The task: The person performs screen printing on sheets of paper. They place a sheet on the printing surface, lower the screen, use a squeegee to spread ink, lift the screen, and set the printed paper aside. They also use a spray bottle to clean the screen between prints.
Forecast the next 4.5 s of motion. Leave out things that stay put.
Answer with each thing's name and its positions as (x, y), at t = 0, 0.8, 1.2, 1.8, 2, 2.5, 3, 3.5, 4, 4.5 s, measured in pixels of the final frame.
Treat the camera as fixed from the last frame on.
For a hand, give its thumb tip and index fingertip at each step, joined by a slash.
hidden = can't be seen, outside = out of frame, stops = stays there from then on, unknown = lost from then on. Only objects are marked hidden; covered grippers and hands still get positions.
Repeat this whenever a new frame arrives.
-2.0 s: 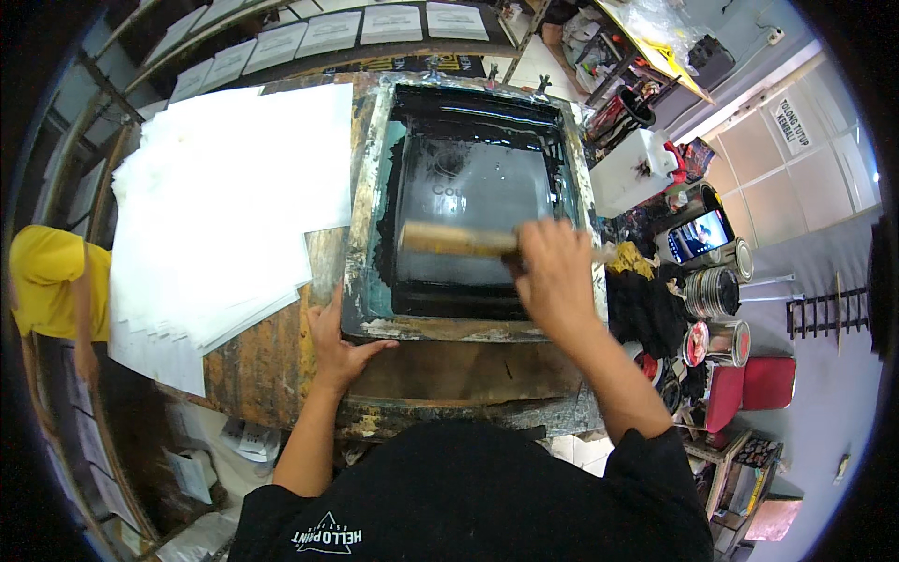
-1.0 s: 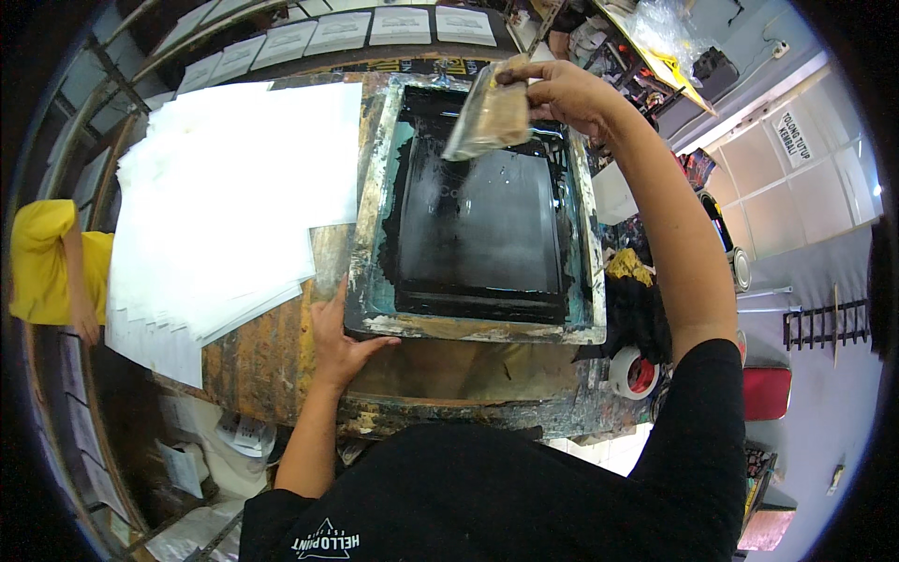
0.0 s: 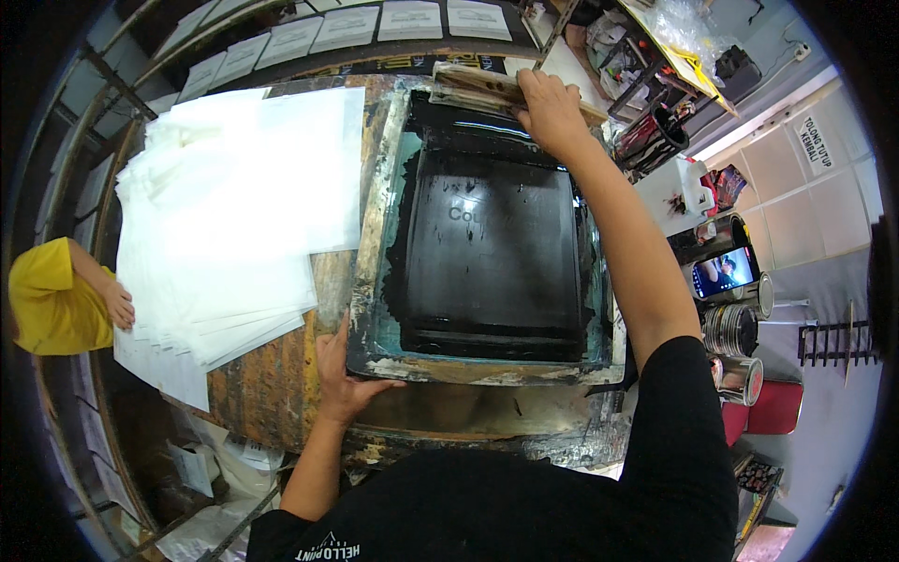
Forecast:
wooden squeegee: (513, 94) (504, 129) (501, 272) (510, 308) (500, 330) (500, 248) (504, 137) (506, 130) (511, 249) (608, 218)
ink-stained screen printing frame: (492, 232) (483, 237) (490, 243) (491, 248) (490, 242) (491, 236) (491, 236) (487, 240) (492, 247) (556, 254)
left hand: (404, 384)/(346, 312) (404, 383)/(346, 311) (403, 371)/(347, 304) (410, 370)/(355, 304) (408, 370)/(357, 306) (405, 380)/(355, 317) (402, 382)/(350, 316) (405, 384)/(343, 316) (406, 373)/(344, 309) (339, 254)/(282, 180)
right hand: (520, 116)/(520, 87) (512, 138)/(506, 116) (512, 293)/(510, 270) (518, 326)/(519, 296) (505, 345)/(506, 316) (510, 257)/(502, 235) (506, 150)/(507, 119) (511, 142)/(510, 115) (520, 262)/(515, 243) (569, 213)/(619, 217)

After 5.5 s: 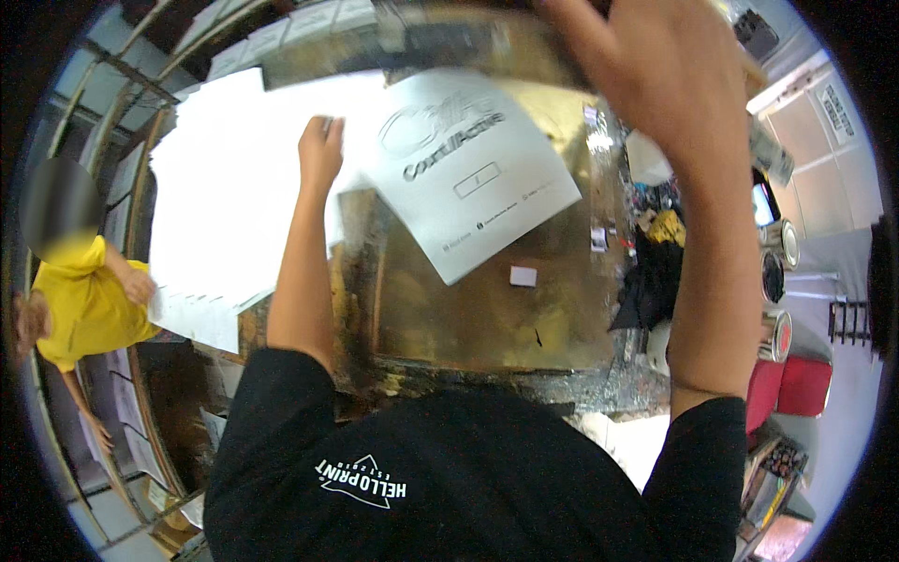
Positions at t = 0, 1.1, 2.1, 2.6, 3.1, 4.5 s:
wooden squeegee: hidden (550, 1) (562, 73) (566, 108) (560, 115) (520, 243)
ink-stained screen printing frame: (485, 42) (513, 57) (581, 69) (542, 164) (531, 168) (512, 178)
white paper sheet: (461, 169) (176, 315) (176, 315) (176, 315) (176, 315) hidden
white paper sheet: hidden hidden (514, 179) (529, 236) (521, 222) hidden
left hand: (343, 118)/(335, 123) (310, 190)/(311, 178) (579, 248)/(585, 222) (372, 200)/(326, 133) (513, 292)/(479, 196) (430, 305)/(381, 246)
right hand: outside/(596, 13) (545, 3)/outside outside/(635, 43) (530, 121)/(583, 104) (532, 110)/(591, 117) (535, 246)/(523, 229)

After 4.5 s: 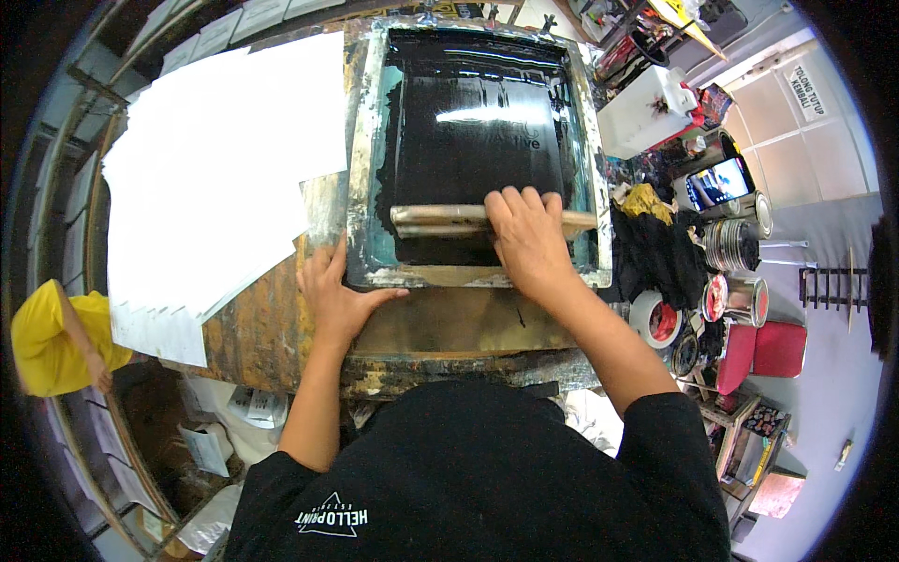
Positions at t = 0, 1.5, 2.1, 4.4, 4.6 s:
wooden squeegee: (492, 221) (572, 59) hidden hidden hidden
ink-stained screen printing frame: (478, 155) (515, 102) outside hidden hidden
white paper sheet: hidden (495, 194) (481, 157) hidden hidden
left hand: (401, 294)/(345, 236) (325, 133)/(274, 102) (423, 65)/(409, 61) unknown
right hand: (508, 223)/(495, 207) (548, 68)/(599, 62) outside outside outside

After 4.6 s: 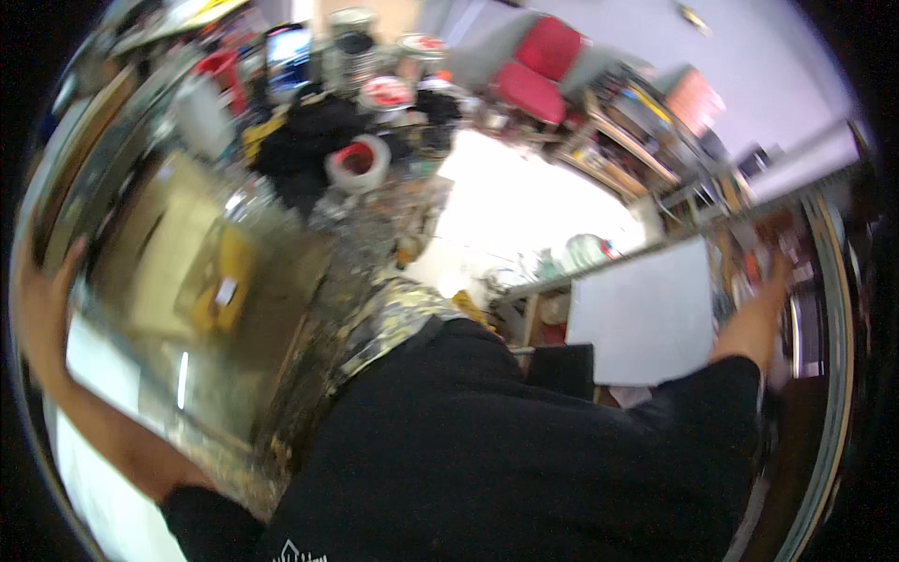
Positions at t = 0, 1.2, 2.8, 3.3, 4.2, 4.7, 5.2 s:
pink and white bottle: (760, 240) (313, 246) (775, 291) (781, 260) hidden hidden hidden
right hand: (748, 231)/(765, 235) (312, 252)/(313, 211) (792, 278)/(785, 297) (795, 247)/(803, 255) (706, 195)/(722, 196) (192, 301)/(186, 248) (135, 318)/(120, 285)

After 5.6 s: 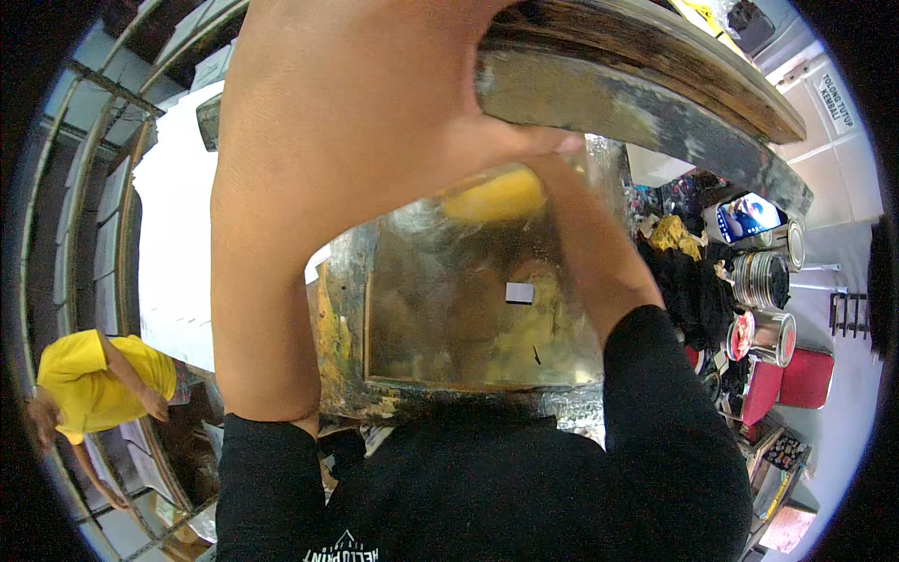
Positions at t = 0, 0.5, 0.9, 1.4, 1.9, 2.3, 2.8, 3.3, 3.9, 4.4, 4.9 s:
wooden squeegee: (604, 39) (612, 40) (686, 30) (680, 59) (622, 99) (593, 136) (601, 136) (529, 4) (544, 20) (525, 42) (528, 43)
ink-stained screen printing frame: (541, 91) (539, 99) (559, 37) (585, 75) (582, 153) (555, 183) (541, 193) (460, 65) (491, 87) (537, 75) (516, 97)
white paper sheet: hidden hidden hidden hidden hidden hidden hidden hidden (441, 175) (503, 192) (505, 203)
left hand: (571, 112)/outside (555, 121)/outside (556, 60)/outside (531, 98)/outside (533, 163)/(547, 28) (519, 194)/(538, 74) (511, 205)/(556, 20) (340, 229)/(314, 194) (496, 292)/(471, 211) (555, 330)/(542, 245) (472, 249)/(410, 171)
right hand: (468, 151)/(480, 114) (498, 224)/(489, 179) (457, 123)/(481, 84) (459, 257)/(467, 218) (667, 303)/(653, 309) (610, 327)/(599, 329) (641, 163)/(681, 134) outside outside/(619, 57) outside/(614, 33) (504, 27)/(605, 59)

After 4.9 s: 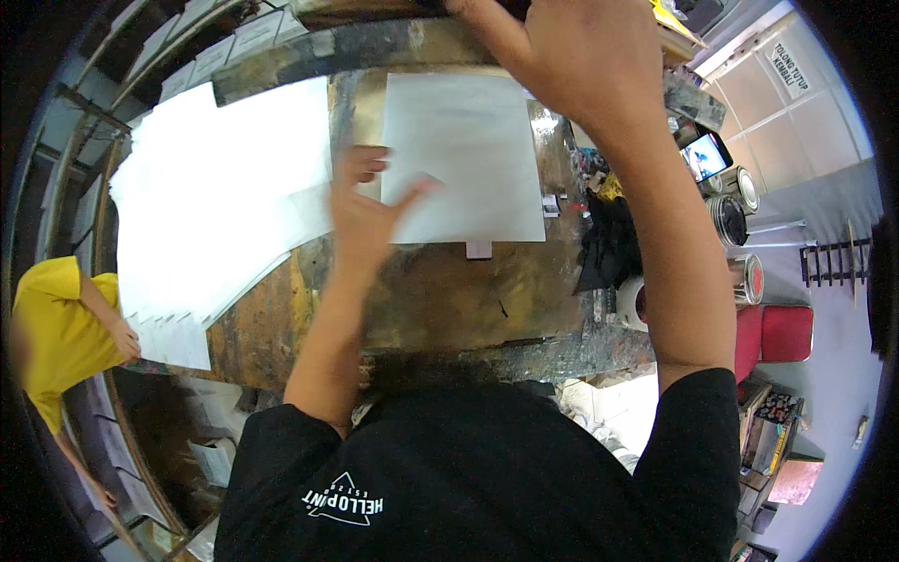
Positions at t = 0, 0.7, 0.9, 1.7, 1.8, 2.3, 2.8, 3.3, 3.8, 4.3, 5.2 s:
wooden squeegee: (464, 7) (474, 207) (474, 186) (451, 51) (455, 60) (473, 214) (469, 228) (459, 122) (453, 47) (459, 98) (469, 14)
ink-stained screen printing frame: (457, 45) (453, 160) (452, 160) (446, 154) (448, 156) (453, 158) (452, 155) (450, 156) (451, 149) (448, 156) (435, 73)
left hand: (433, 198)/(376, 137) (388, 289)/(329, 231) (388, 289)/(329, 230) (389, 304)/(325, 239) (388, 304)/(324, 238) (389, 284)/(330, 228) (387, 286)/(334, 234) (387, 303)/(335, 243) (385, 303)/(323, 245) (382, 292)/(323, 240) (331, 110)/(328, 93)
right hand: outside/(524, 15) (493, 213)/(481, 188) (502, 208)/(493, 173) (466, 57)/(456, 37) (467, 65)/(458, 47) (495, 215)/(482, 204) (485, 241)/(478, 206) (475, 132)/(466, 107) (464, 60)/(458, 33) (475, 109)/(467, 82) outside/(518, 21)

